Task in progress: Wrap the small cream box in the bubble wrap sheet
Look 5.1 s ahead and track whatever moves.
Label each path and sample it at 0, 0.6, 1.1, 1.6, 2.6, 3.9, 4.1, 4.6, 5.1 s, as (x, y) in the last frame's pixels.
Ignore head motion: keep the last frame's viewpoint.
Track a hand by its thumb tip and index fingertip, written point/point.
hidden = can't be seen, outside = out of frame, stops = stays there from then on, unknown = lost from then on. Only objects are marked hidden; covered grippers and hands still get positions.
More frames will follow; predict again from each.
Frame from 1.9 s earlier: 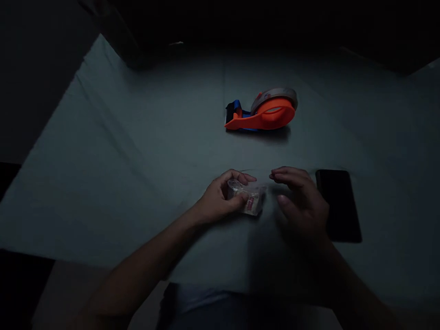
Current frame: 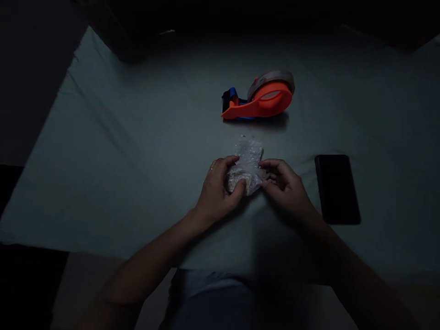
small cream box with red logo: (243, 182) (250, 187) (248, 196) (248, 196) (248, 196) (241, 204) (242, 201) stops
clear bubble wrap sheet: (246, 167) (246, 173) (243, 178) (246, 172) (245, 188) (241, 192) (244, 190) (241, 193) (239, 187)
left hand: (243, 180)/(240, 159) (216, 209)/(243, 180) (219, 189)/(220, 172) (221, 189)/(218, 180) (255, 274)/(273, 241) (262, 268)/(272, 245) (260, 262)/(271, 242) (247, 253)/(258, 236) (225, 204)/(226, 203)
right hand: (260, 180)/(259, 166) (270, 192)/(265, 185) (273, 185)/(271, 180) (272, 178)/(270, 171) (279, 219)/(271, 213) (250, 214)/(238, 200) (249, 209)/(239, 193) (264, 242)/(261, 229) (283, 207)/(280, 208)

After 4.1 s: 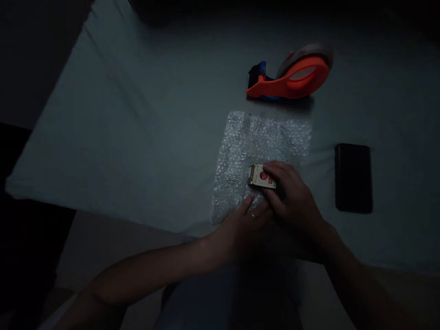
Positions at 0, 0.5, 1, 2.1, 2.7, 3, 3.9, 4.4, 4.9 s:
small cream box with red logo: (263, 177) (264, 177) (264, 177) (264, 181) (265, 181) (266, 181) (266, 189) (271, 193) (269, 189)
clear bubble wrap sheet: (260, 171) (259, 171) (263, 161) (267, 157) (265, 158) (266, 158) (275, 165) (279, 169) (279, 169)
left hand: (272, 237)/(284, 221) (261, 227)/(273, 213) (248, 175)/(248, 175) (250, 169)/(237, 176) (239, 165)/(226, 163) (238, 172)/(223, 160) (253, 178)/(254, 152) (260, 193)/(274, 182) (266, 206)/(271, 202)
right hand: (267, 186)/(261, 168) (280, 217)/(278, 206) (305, 185)/(300, 186) (269, 194)/(263, 181) (270, 194)/(263, 181) (270, 193)/(263, 181) (271, 201)/(261, 190) (271, 200)/(263, 184) (312, 197)/(315, 182)

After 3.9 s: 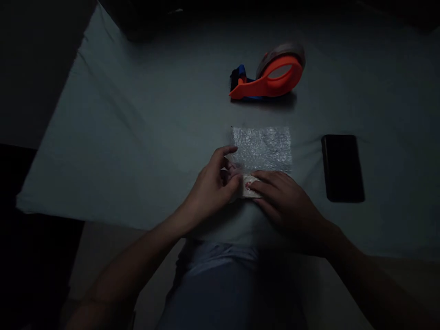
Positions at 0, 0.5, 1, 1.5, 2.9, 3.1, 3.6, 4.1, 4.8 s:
clear bubble wrap sheet: (258, 161) (261, 165) (263, 166) (258, 167) (250, 164) stops
left hand: (238, 176)/(238, 151) (245, 189)/(255, 178) (254, 202)/(258, 198) (255, 200)/(261, 195) (242, 194)/(256, 192) (242, 195)/(253, 189) (242, 194)/(251, 189) (250, 162)/(245, 165) (244, 157)/(250, 158)
right hand: (259, 197)/(248, 187) (259, 196)/(249, 181) (298, 190)/(302, 175) (271, 185)/(272, 181) (265, 200)/(253, 179) (263, 200)/(252, 179) (261, 203)/(254, 189) (261, 200)/(252, 190) (264, 185)/(248, 173)

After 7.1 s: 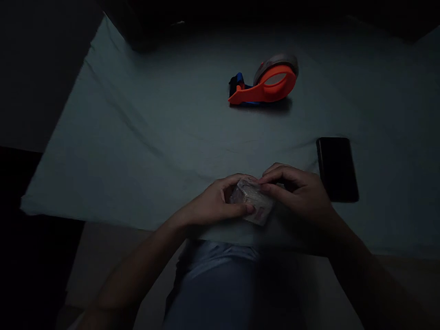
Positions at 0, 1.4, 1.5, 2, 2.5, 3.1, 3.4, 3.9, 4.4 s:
small cream box with red logo: (254, 204) (241, 167) (241, 169) (245, 179) (248, 184) (245, 196) (247, 199) (243, 186) (243, 186)
clear bubble wrap sheet: (253, 200) (241, 169) (241, 171) (245, 178) (248, 182) (251, 182) (248, 177) (249, 168) (244, 164)
left hand: (256, 209)/(263, 187) (244, 183)/(234, 150) (242, 179)/(233, 151) (253, 191)/(246, 156) (253, 192)/(251, 160) (245, 202)/(247, 177) (240, 200)/(244, 186) (226, 193)/(243, 176) (226, 176)/(220, 157)
right hand: (261, 185)/(258, 186) (278, 187)/(267, 182) (277, 186)/(268, 181) (252, 182)/(247, 172) (260, 172)/(256, 176) (271, 162)/(278, 144) (249, 199)/(251, 184) (270, 184)/(268, 171) (275, 180)/(267, 156)

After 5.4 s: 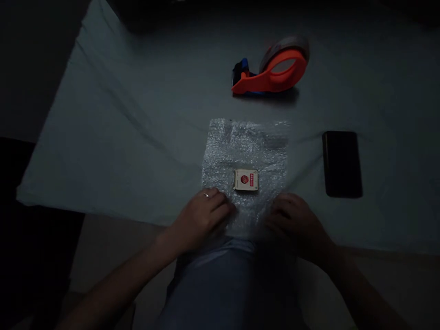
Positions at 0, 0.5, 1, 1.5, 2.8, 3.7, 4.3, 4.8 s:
small cream box with red logo: (246, 180) (246, 180) (303, 183) (284, 176) (248, 179) stops
clear bubble wrap sheet: (245, 175) (244, 174) (244, 175) (244, 175) (244, 176) (246, 154) stops
left hand: (231, 216)/(235, 213) (257, 235)/(270, 227) (253, 235)/(262, 228) (255, 236)/(264, 230) (231, 224)/(248, 208) (239, 172)/(234, 175) (214, 168)/(209, 173) (216, 170)/(208, 173)
right hand: (271, 219)/(269, 224) (256, 193)/(249, 185) (306, 195)/(311, 184) (289, 188)/(293, 181) (275, 220)/(264, 216) (264, 189)/(256, 182) (248, 193)/(238, 182) (247, 194)/(237, 182)

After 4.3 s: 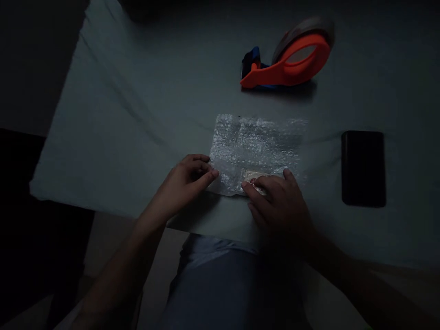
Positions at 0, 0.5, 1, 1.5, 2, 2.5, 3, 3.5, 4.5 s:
clear bubble wrap sheet: (255, 157) (256, 158) (255, 157) (258, 156) (259, 157) (272, 161) (273, 159) (270, 162) (270, 163)
left hand: (219, 171)/(214, 175) (221, 173)/(213, 176) (213, 174)/(206, 180) (227, 176)/(220, 178) (226, 176)/(222, 176) (241, 181)/(260, 161) (249, 192)/(261, 188) (251, 196)/(266, 192) (251, 197)/(266, 192)
right hand: (255, 199)/(244, 187) (254, 199)/(244, 186) (255, 199)/(243, 186) (258, 197)/(243, 185) (253, 203)/(246, 186) (262, 202)/(253, 184) (269, 205)/(260, 190) (296, 196)/(303, 179) (281, 188)/(289, 196)

